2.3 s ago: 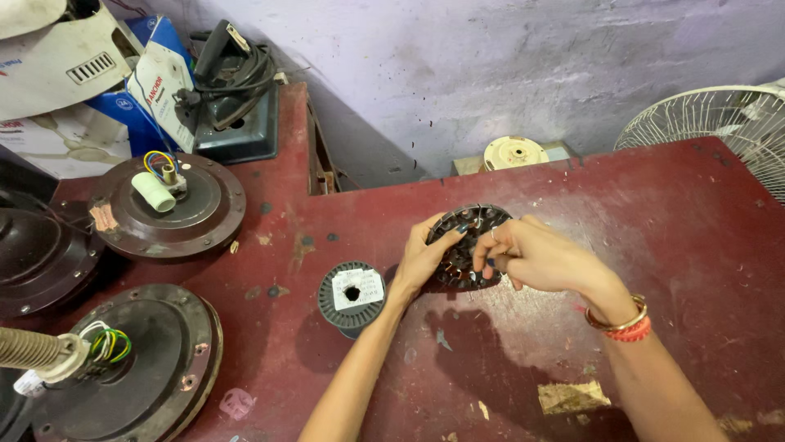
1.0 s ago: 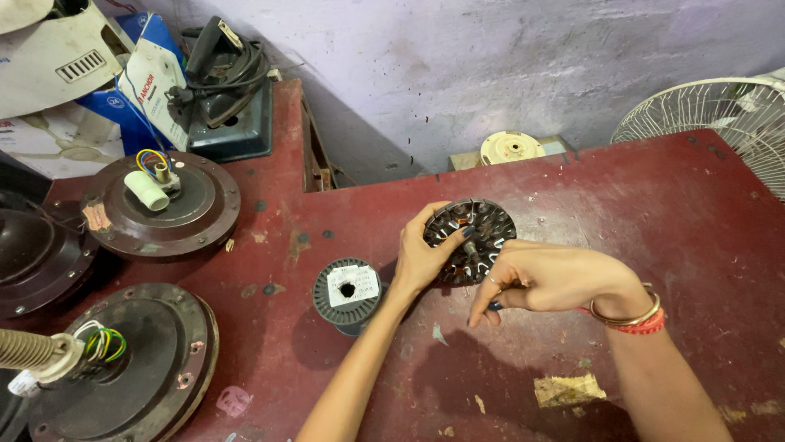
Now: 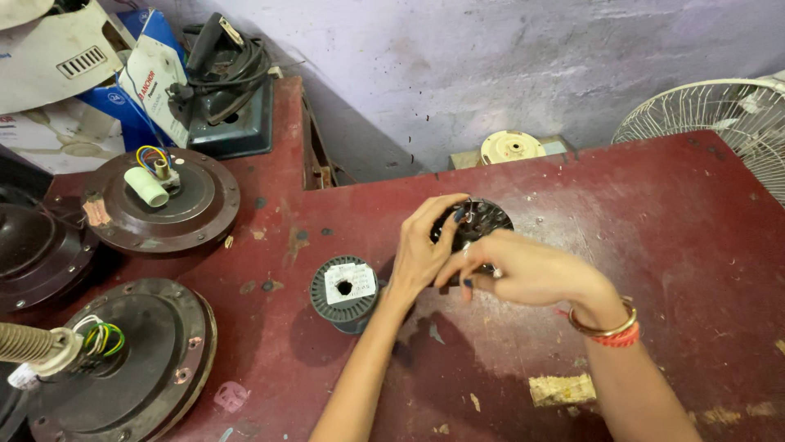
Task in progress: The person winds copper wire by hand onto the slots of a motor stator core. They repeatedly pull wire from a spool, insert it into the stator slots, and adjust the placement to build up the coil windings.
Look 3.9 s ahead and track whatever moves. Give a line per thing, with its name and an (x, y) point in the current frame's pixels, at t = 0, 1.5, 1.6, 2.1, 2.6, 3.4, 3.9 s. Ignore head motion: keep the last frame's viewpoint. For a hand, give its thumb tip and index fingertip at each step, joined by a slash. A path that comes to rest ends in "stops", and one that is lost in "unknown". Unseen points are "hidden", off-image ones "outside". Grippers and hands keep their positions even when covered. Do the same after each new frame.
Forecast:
left hand: (457, 215)/(462, 195) (461, 225)/(457, 204) (462, 225)/(457, 207) (460, 228)/(455, 214) (460, 226)/(458, 207) (460, 228)/(460, 206) (457, 228)/(462, 214)
right hand: (481, 282)/(442, 282) (481, 202)/(461, 173) (486, 199)/(468, 177) (487, 209)/(482, 205) (484, 209)/(484, 209) (482, 211)/(483, 212) (478, 234)/(480, 232)

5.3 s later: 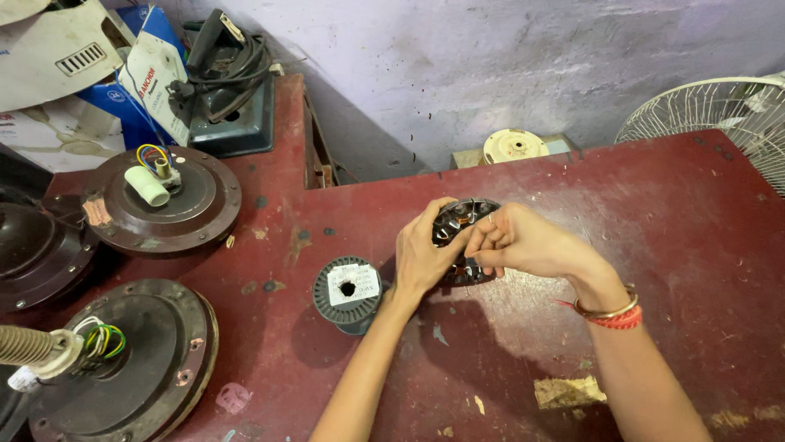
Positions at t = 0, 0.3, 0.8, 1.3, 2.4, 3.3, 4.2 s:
grey spool of copper wire with white label: (350, 295) (350, 295) (350, 295) (345, 246) (276, 210) (375, 184) (345, 186)
left hand: (469, 228)/(453, 202) (457, 223)/(453, 199) (439, 281)/(421, 201) (356, 250)/(333, 221) (284, 208)/(241, 173) (343, 179)/(334, 150) (294, 174)/(307, 153)
right hand: (476, 261)/(474, 263) (476, 244)/(476, 251) (476, 253)/(472, 256) (483, 272)/(484, 276) (512, 241)/(518, 241) (429, 270)/(432, 291) (466, 292)/(446, 244)

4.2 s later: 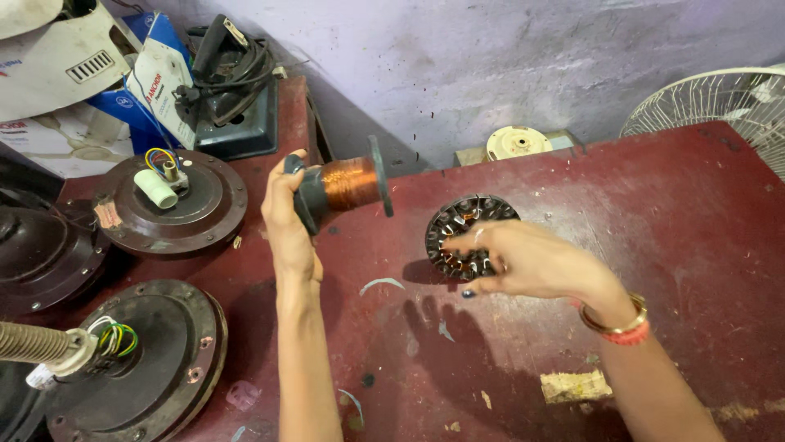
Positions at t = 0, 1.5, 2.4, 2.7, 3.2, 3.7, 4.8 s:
grey spool of copper wire with white label: (341, 187) (387, 199) (298, 247) (299, 246) (285, 250) stops
left hand: (291, 175)/(304, 154) (343, 173)/(363, 153) (318, 228)/(281, 210) (323, 226)/(294, 195) (460, 263)/(447, 257) (430, 238)/(413, 212) (437, 226)/(441, 185)
right hand: (466, 289)/(445, 242) (449, 217)/(442, 212) (472, 320)/(462, 315) (457, 325)/(448, 323) (436, 341)/(435, 344) (504, 220)/(499, 208) (495, 238)/(480, 226)

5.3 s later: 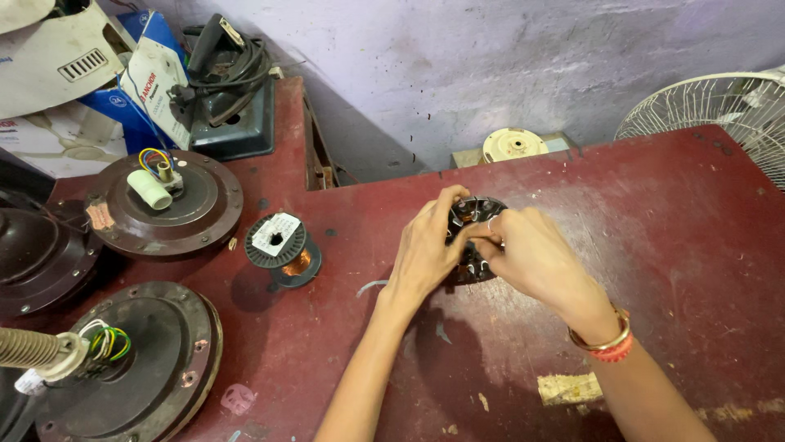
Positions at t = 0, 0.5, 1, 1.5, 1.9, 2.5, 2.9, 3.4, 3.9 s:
left hand: (467, 231)/(463, 193) (458, 220)/(454, 198) (458, 219)/(449, 212) (456, 215)/(452, 194) (459, 220)/(459, 210) (459, 221)/(464, 220) (457, 224)/(462, 221) (455, 225)/(452, 197) (460, 218)/(453, 186)
right hand: (479, 245)/(468, 231) (495, 208)/(483, 210) (474, 205)/(451, 179) (473, 211)/(449, 186) (489, 206)/(464, 190) (497, 205)/(487, 196) (491, 240)/(476, 236) (484, 284)/(461, 288) (490, 271)/(467, 270)

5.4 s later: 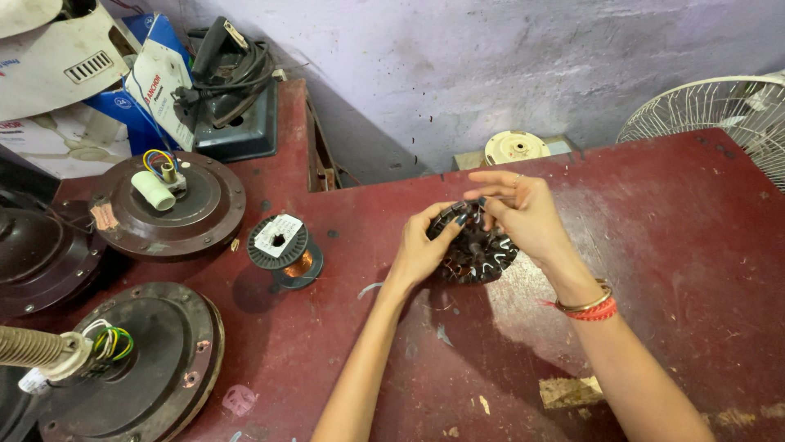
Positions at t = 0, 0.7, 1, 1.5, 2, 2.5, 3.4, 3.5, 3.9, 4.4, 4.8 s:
left hand: (457, 224)/(458, 208) (467, 231)/(466, 218) (467, 234)/(465, 216) (469, 239)/(457, 207) (459, 228)/(457, 199) (454, 224)/(447, 182) (455, 225)/(456, 202) (455, 227)/(456, 210) (455, 226)/(459, 217) (456, 225)/(458, 214) (463, 236)/(459, 207)
right hand: (488, 205)/(472, 179) (492, 208)/(492, 201) (489, 216)/(484, 210) (485, 270)/(479, 265) (488, 260)/(479, 262) (485, 209)/(458, 183) (487, 201)/(466, 186) (487, 202)/(469, 192) (492, 204)/(483, 202) (487, 238)/(481, 237) (484, 255)/(476, 259)

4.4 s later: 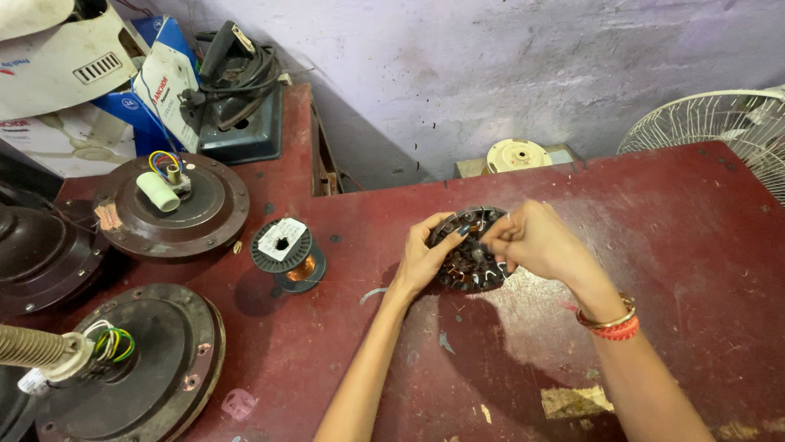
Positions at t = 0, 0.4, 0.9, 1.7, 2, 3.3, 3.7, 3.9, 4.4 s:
left hand: (462, 233)/(464, 222) (469, 245)/(465, 215) (454, 225)/(460, 209) (458, 227)/(464, 202) (460, 223)/(457, 194) (462, 228)/(457, 237) (462, 232)/(466, 208) (468, 248)/(466, 209) (464, 229)/(464, 205)
right hand: (493, 246)/(486, 245) (489, 263)/(481, 267) (490, 257)/(469, 261) (499, 210)/(474, 188) (490, 213)/(467, 179) (501, 245)/(494, 238) (493, 281)/(481, 285) (497, 269)/(478, 275) (501, 244)/(498, 256)

